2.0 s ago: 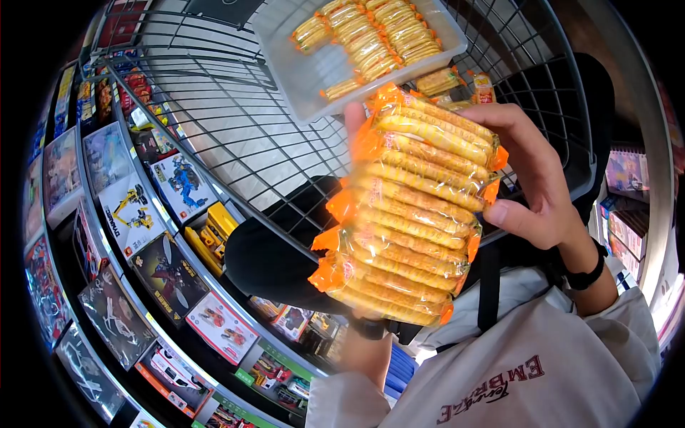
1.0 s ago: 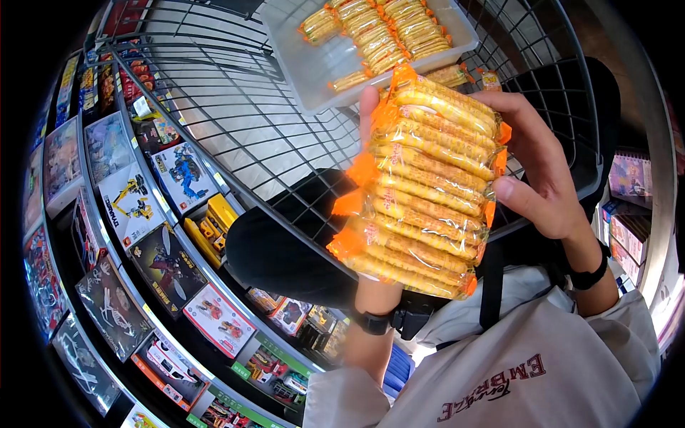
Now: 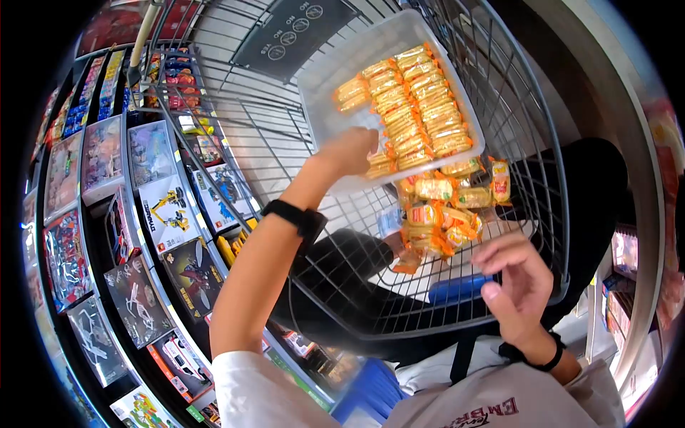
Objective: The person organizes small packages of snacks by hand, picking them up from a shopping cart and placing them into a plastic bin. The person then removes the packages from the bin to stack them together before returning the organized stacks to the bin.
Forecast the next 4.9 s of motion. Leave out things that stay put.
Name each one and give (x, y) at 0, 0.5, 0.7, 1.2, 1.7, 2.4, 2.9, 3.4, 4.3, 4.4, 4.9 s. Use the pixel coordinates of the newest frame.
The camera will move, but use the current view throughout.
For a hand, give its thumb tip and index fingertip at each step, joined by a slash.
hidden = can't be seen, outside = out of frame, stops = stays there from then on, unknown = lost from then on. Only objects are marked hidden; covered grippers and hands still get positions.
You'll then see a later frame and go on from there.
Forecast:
small bunch of orange-wrapped rice cracker packets: (351, 94) (351, 94) (351, 94) (355, 97) (356, 98) (348, 100) (368, 238) (405, 303) (395, 308) (397, 307) (403, 299)
left hand: (364, 162)/(373, 147) (381, 168)/(380, 136) (375, 162)/(368, 140) (363, 115)/(353, 86) (367, 117)/(356, 75) (362, 111)/(346, 80) (331, 289)/(358, 181) (371, 319)/(393, 252) (365, 341)/(373, 278) (366, 341)/(373, 279) (384, 322)/(387, 255)
right hand: (481, 285)/(487, 266) (475, 293)/(481, 269) (472, 292)/(480, 268) (465, 291)/(473, 272) (461, 293)/(468, 271) (458, 299)/(464, 277) (459, 301)/(478, 213) (426, 348)/(428, 282) (420, 364)/(432, 282) (420, 362)/(427, 287) (425, 362)/(437, 284)

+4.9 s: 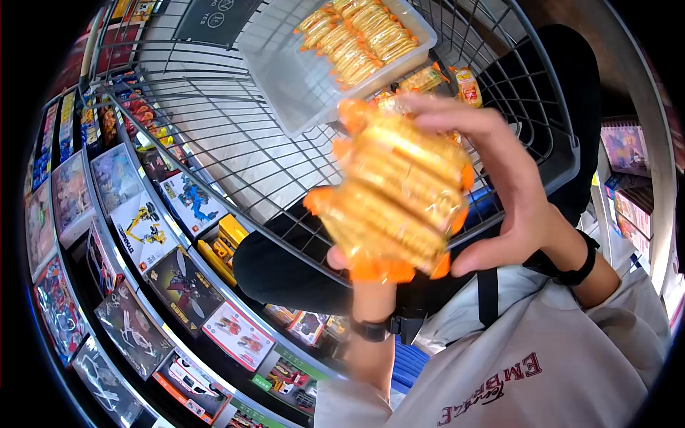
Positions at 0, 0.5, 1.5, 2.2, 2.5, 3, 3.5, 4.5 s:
small bunch of orange-wrapped rice cracker packets: (393, 193) (390, 193) (421, 150) (421, 148) (428, 151) hidden hidden hidden
long stack of orange-wrapped rice cracker packets: (352, 58) (352, 58) (352, 58) (352, 58) (352, 58) (357, 58) (354, 58) (330, 77)
left hand: (375, 232)/(360, 158) (426, 208)/(344, 135) (432, 185)/(361, 137) (432, 183)/(365, 138) (336, 152)/(295, 117) (368, 76)/(348, 31) (372, 91)/(347, 28) (345, 105)/(336, 48)
right hand: (451, 267)/(427, 122) (424, 216)/(414, 169) (452, 127)/(427, 117) (450, 123)/(430, 124) (485, 165)/(479, 133) (478, 160)/(485, 135) (475, 169)/(480, 141) (470, 170)/(477, 150)

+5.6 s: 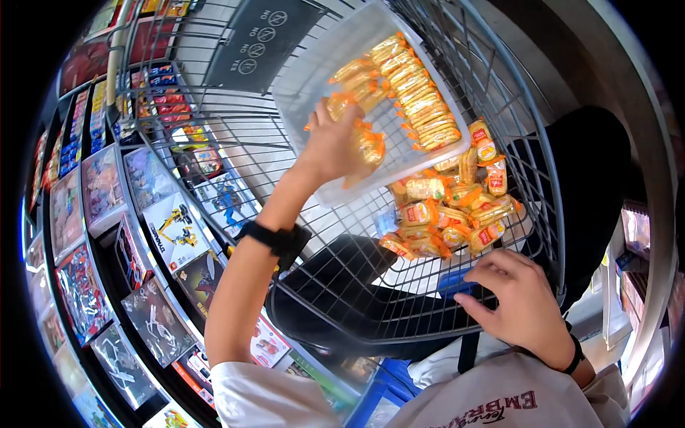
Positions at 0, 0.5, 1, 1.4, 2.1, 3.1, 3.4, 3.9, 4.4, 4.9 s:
long stack of orange-wrapped rice cracker packets: (351, 137) (375, 339) (404, 315) (406, 315) (411, 307) (393, 303) (420, 239) (415, 227) (415, 227) hidden
short stack of orange-wrapped rice cracker packets: (359, 82) (359, 82) (359, 82) (359, 82) (359, 82) (359, 82) (359, 82) (363, 78) (347, 98) (391, 312)
left hand: (366, 166)/(359, 112) (308, 359)/(354, 280) (327, 348)/(367, 282) (325, 349)/(365, 283) (322, 350)/(358, 285) (391, 364)/(397, 279) (422, 295)/(437, 229) (386, 105)/(351, 55) (360, 116)/(327, 81) (303, 325)/(379, 258)

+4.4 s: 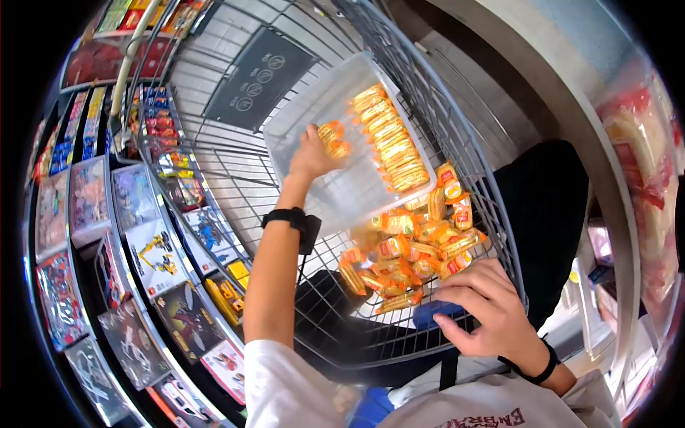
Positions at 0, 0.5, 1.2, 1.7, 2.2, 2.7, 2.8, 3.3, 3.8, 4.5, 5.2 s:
short stack of orange-wrapped rice cracker packets: (331, 141) (368, 323) (403, 304) (400, 304) (409, 283) (404, 249) (404, 249) (404, 249) (404, 249) hidden hidden
thick stack of orange-wrapped rice cracker packets: (398, 158) (398, 158) (398, 158) (398, 158) (398, 158) (398, 158) (405, 158) (396, 160) (370, 176) (307, 275) (390, 330)
left hand: (342, 159)/(314, 124) (291, 336)/(358, 274) (342, 306)/(390, 259) (337, 306)/(391, 256) (424, 308)/(402, 247) (410, 181)/(396, 126) (412, 183)/(396, 127) (402, 185)/(392, 126) (364, 183)/(380, 146) (227, 309)/(259, 254) (307, 364)/(354, 308)
right hand: (429, 325)/(434, 272) (414, 331)/(410, 282) (414, 309)/(419, 263) (412, 310)/(414, 264) (418, 320)/(417, 274) (411, 320)/(409, 274) (410, 320)/(409, 274) (408, 322)/(405, 277) (407, 320)/(403, 277) (406, 342)/(395, 304) (409, 325)/(407, 286)

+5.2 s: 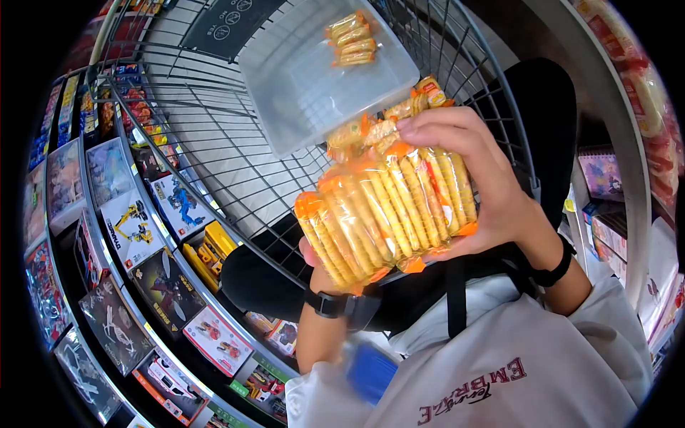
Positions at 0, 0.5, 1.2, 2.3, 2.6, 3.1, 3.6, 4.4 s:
thick stack of orange-wrapped rice cracker packets: (385, 214) (388, 212) (387, 202) (386, 190) (384, 187) (446, 173) (437, 168) (426, 168)
left hand: (281, 273)/(338, 177) (274, 258)/(333, 181) (307, 209)/(353, 147) (367, 194)/(395, 153) (363, 183)/(392, 148) (380, 184)/(370, 143) (392, 200)/(387, 137) (381, 213)/(382, 137)
right hand: (409, 210)/(400, 161) (407, 211)/(398, 165) (404, 219)/(393, 174) (398, 224)/(389, 185) (399, 225)/(389, 187) (421, 210)/(412, 174) (407, 217)/(397, 184) (406, 222)/(396, 190)

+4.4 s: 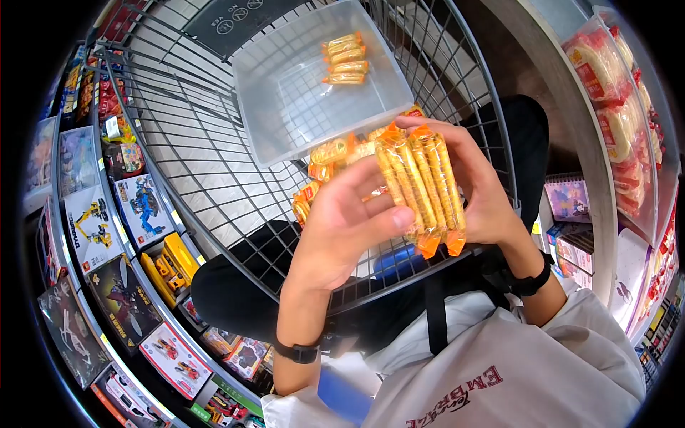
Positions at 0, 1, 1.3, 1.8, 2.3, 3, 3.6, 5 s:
thick stack of orange-wrapped rice cracker packets: (421, 187) (391, 178) (391, 178) (391, 178) hidden hidden hidden hidden
stack of orange-wrapped rice cracker packets: (346, 60) (354, 56) (352, 59) (332, 80) (347, 129) (384, 264) (386, 262) hidden
left hand: (407, 220)/(401, 151) (358, 71)/(353, 34) (355, 77)/(351, 33) (342, 84)/(319, 42) unknown
right hand: (402, 237)/(393, 206) (451, 256)/(443, 225) (454, 258)/(446, 228) (446, 265)/(438, 236) (456, 300)/(440, 273) (406, 294)/(395, 272) (415, 302)/(402, 281) unknown

